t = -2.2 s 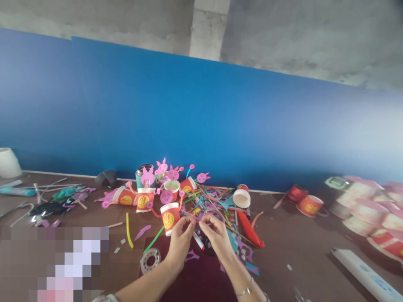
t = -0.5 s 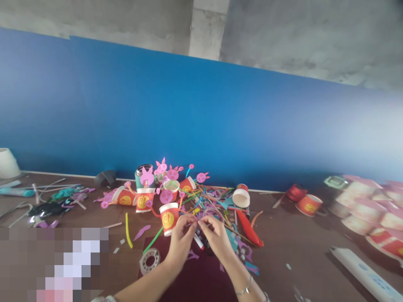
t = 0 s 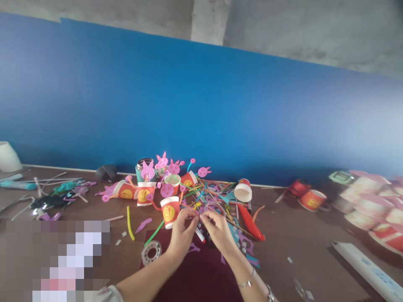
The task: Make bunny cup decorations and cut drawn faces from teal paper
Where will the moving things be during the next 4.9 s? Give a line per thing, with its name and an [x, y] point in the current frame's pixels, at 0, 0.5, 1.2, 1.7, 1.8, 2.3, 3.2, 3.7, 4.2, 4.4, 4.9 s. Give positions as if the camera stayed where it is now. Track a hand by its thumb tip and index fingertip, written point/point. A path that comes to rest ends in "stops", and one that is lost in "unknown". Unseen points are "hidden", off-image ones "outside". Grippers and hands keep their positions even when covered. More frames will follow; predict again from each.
red paper cup with pink bunny face and straw arms: [170, 211] [170, 211] [170, 211] [170, 211] [170, 211] [170, 211] [185, 225] stops
small pink paper cutout: [198, 213] [197, 214] [198, 214] [196, 213] [194, 212] [199, 215] [205, 190] [204, 191] [204, 191] [203, 191] [201, 188]
left hand: [198, 216]/[197, 219] [196, 215]/[196, 217] [197, 216]/[199, 218] [196, 214]/[196, 217] [195, 213]/[195, 217] [195, 218]/[197, 220] [181, 231]/[177, 209] [184, 234]/[179, 209] stops
right hand: [201, 214]/[200, 223] [200, 217]/[197, 223] [200, 218]/[197, 223] [204, 218]/[203, 225] [206, 217]/[206, 227] [203, 215]/[201, 219] [208, 189]/[208, 191] [204, 191]/[205, 193] [204, 191]/[205, 194] [203, 192]/[204, 194] [201, 192]/[203, 191]

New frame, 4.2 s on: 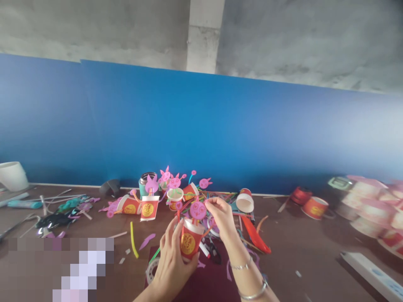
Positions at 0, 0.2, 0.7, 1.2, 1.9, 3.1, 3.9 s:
red paper cup with pink bunny face and straw arms: [191, 238] [191, 238] [191, 238] [193, 240] [180, 230] [166, 214] [166, 214]
left hand: [189, 249]/[182, 221] [189, 249]/[182, 222] [189, 249]/[182, 222] [193, 253]/[176, 219] [186, 235]/[162, 214] [168, 216]/[156, 213] [204, 271]/[213, 269]

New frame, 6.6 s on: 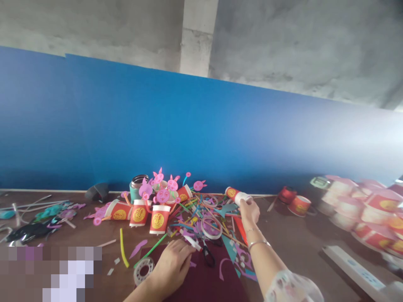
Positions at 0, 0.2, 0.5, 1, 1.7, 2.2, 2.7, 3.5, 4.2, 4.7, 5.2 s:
stack of red paper cups: hidden [232, 198] [208, 208] [200, 218] [229, 201] [231, 199] [235, 200] [240, 200] stops
single red paper cup: hidden hidden hidden hidden [192, 234] [187, 232] [181, 231] [182, 234] [177, 233] [179, 236] [179, 236]
black-handled scissors: [207, 253] [207, 253] [207, 253] [207, 253] [207, 253] [207, 253] [207, 253] [203, 246] [214, 243] [208, 260] [206, 279]
left hand: [188, 256]/[198, 253] [188, 252]/[197, 246] [191, 229]/[192, 203] [183, 229]/[187, 210] [194, 247]/[182, 221] [187, 237]/[190, 225] [189, 238]/[183, 223] [188, 239]/[180, 221] [183, 235]/[175, 218] [182, 234]/[176, 225] [184, 235]/[178, 227]

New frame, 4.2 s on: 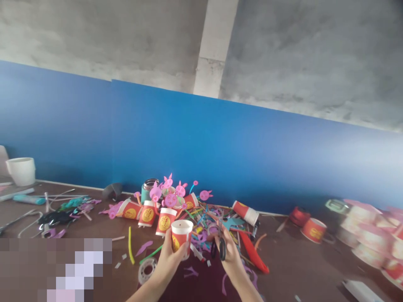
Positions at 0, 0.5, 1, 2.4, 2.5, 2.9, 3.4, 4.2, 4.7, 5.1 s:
single red paper cup: [181, 237] [183, 241] [184, 240] [191, 241] [191, 242] [199, 248] [192, 242] [186, 236] [185, 236] [187, 240]
black-handled scissors: [218, 244] [212, 257] [210, 265] stops
thin wooden stick: hidden hidden [223, 244] [216, 235] [216, 235] [199, 241] [227, 248] [216, 214] [205, 228] [192, 211]
left hand: [188, 239]/[181, 223] [187, 238]/[181, 230] [189, 239]/[182, 232] [195, 250]/[190, 228] [197, 251]/[192, 230] [199, 262]/[198, 233] [190, 248]/[189, 226] [186, 243]/[177, 228] [186, 243]/[177, 228] [190, 248]/[180, 230]
right hand: [215, 237]/[213, 225] [214, 248]/[209, 233] [238, 252]/[229, 249] [226, 238]/[215, 233] [223, 239]/[213, 233] [215, 251]/[206, 232] [212, 243]/[201, 234] [201, 219]/[195, 226] [197, 225]/[190, 226] [193, 228]/[187, 216]

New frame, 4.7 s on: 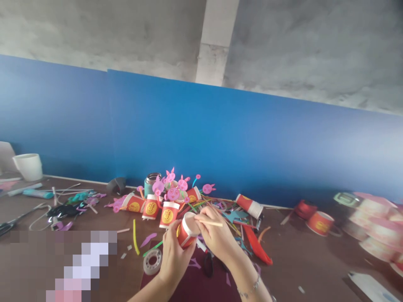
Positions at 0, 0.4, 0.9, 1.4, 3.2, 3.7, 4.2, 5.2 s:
single red paper cup: [188, 229] [190, 233] [178, 226] [187, 228] [186, 228] [198, 261] [191, 254] [191, 254]
thin wooden stick: [208, 222] [195, 205] [225, 207] [227, 226] [240, 222] hidden hidden hidden
orange straw: hidden hidden hidden hidden hidden hidden [201, 216] [178, 200]
left hand: [189, 236]/[180, 221] [193, 241]/[183, 223] [184, 231]/[173, 218] [187, 235]/[178, 219] [170, 228]/[191, 219] [191, 283]/[195, 253] [176, 245]/[187, 232] [171, 182]/[172, 182]
right hand: [200, 219]/[193, 220] [196, 222]/[189, 210] [239, 209]/[240, 216] [240, 226]/[241, 232] [254, 236]/[251, 235] [202, 231]/[198, 226] [203, 221]/[201, 222] [202, 215]/[201, 216]

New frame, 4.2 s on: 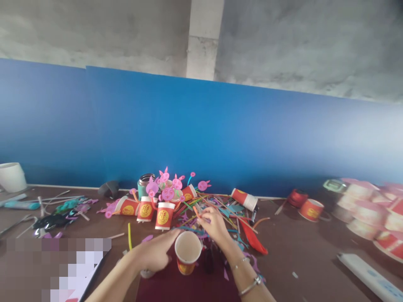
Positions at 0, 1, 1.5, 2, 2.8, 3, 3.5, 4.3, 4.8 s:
orange straw: [198, 213] [172, 201] [174, 202] [177, 205] [183, 205] [184, 205] [183, 205] [178, 214] [185, 211]
pale striped straw: hidden hidden [204, 199] [199, 200] [187, 203] [188, 203] [187, 203] [180, 213] [187, 211]
left hand: [173, 245]/[184, 231] [163, 183]/[164, 183] [165, 183]/[165, 184] [169, 187]/[172, 184] [176, 191]/[180, 185] [174, 191]/[179, 185] [174, 191]/[178, 183] [176, 188]/[178, 186] [182, 191]/[186, 187]
right hand: [200, 218]/[198, 219] [199, 212]/[198, 213] [208, 211]/[205, 214] unknown

